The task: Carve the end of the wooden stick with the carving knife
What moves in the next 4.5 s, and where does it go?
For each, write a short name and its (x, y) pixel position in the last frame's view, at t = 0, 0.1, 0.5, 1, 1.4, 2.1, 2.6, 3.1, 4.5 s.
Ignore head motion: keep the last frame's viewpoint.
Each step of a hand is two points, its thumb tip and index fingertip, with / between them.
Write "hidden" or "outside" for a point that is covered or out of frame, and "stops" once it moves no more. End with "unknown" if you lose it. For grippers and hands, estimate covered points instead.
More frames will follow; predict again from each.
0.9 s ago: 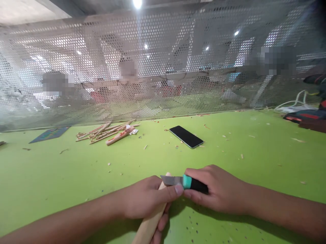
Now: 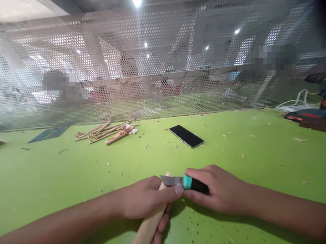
carving knife with black and teal handle: (186, 182) (186, 182) (186, 182) (186, 181) (185, 174) (186, 180) (187, 185) stops
left hand: (185, 188)/(167, 219) (184, 188)/(167, 218) (183, 188)/(168, 217) (182, 188)/(166, 216) (184, 192)/(168, 215) (186, 195)/(168, 220) (192, 199)/(164, 225) (188, 196)/(164, 224) (185, 191)/(165, 222)
right hand: (181, 197)/(194, 192) (181, 197)/(194, 192) (181, 197)/(195, 192) (179, 192)/(192, 189) (179, 185)/(193, 186) (181, 193)/(193, 191) (183, 201)/(197, 195) (182, 200)/(196, 194) (180, 196)/(195, 192)

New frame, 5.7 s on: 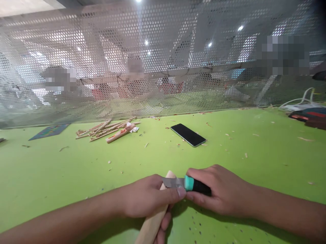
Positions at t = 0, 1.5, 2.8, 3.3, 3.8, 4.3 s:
carving knife with black and teal handle: (188, 183) (187, 179) (187, 181) (186, 172) (189, 186) (187, 174)
left hand: (189, 191)/(167, 224) (187, 185)/(171, 208) (190, 194)/(173, 210) (187, 190)/(171, 210) (192, 193)/(170, 216) (185, 191)/(171, 213)
right hand: (184, 197)/(196, 191) (180, 187)/(193, 187) (182, 193)/(195, 191) (180, 181)/(194, 184) (183, 200)/(198, 195) (181, 183)/(196, 187)

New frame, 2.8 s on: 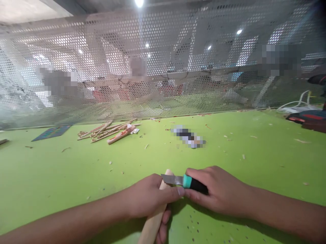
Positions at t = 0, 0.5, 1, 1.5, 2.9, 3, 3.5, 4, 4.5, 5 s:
pale wooden stick: (154, 221) (154, 222) (153, 225) (152, 221) (144, 214) (145, 214) (151, 215) (149, 215) (145, 216) (141, 220)
carving knife with black and teal handle: (186, 182) (185, 173) (188, 186) (187, 175) (187, 181) (187, 180) (186, 174) (187, 178) stops
left hand: (189, 194)/(173, 210) (186, 190)/(171, 210) (190, 194)/(169, 215) (184, 191)/(170, 213) (179, 187)/(165, 204) (178, 185)/(165, 202) (184, 195)/(171, 209) (185, 192)/(171, 205) (186, 192)/(170, 199) (182, 180)/(174, 199)
right hand: (181, 194)/(194, 192) (179, 182)/(194, 185) (182, 201)/(197, 196) (180, 184)/(195, 188) (181, 191)/(192, 190) (181, 191)/(192, 190) (180, 184)/(193, 186) (180, 189)/(192, 189) stops

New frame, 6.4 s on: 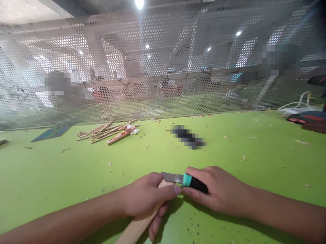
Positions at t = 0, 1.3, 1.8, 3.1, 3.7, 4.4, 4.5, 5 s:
left hand: (185, 190)/(168, 208) (188, 191)/(170, 202) stops

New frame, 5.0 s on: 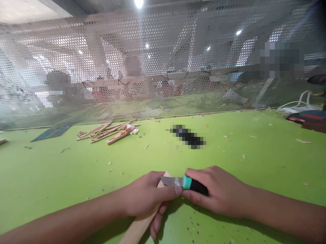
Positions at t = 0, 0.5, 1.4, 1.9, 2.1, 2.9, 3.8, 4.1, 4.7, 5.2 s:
left hand: (187, 191)/(170, 201) (188, 190)/(170, 201) (188, 191)/(170, 203) (188, 190)/(169, 202) (188, 191)/(170, 203) (184, 186)/(167, 208) (189, 192)/(171, 205) (189, 193)/(170, 202) (189, 193)/(170, 201) (188, 191)/(169, 204)
right hand: (181, 196)/(194, 191) (182, 197)/(195, 192) (182, 196)/(196, 192) (182, 197)/(195, 192) (182, 197)/(195, 192) (179, 187)/(192, 188) (181, 194)/(194, 191) stops

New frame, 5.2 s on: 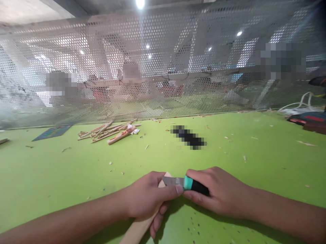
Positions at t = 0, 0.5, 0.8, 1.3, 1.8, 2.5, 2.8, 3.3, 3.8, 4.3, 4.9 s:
left hand: (188, 192)/(169, 204) (187, 193)/(170, 204) (188, 192)/(171, 203) (189, 191)/(166, 207) (184, 184)/(166, 210) (186, 187)/(166, 207) (185, 187)/(168, 207) (187, 187)/(167, 209) (188, 191)/(169, 209) stops

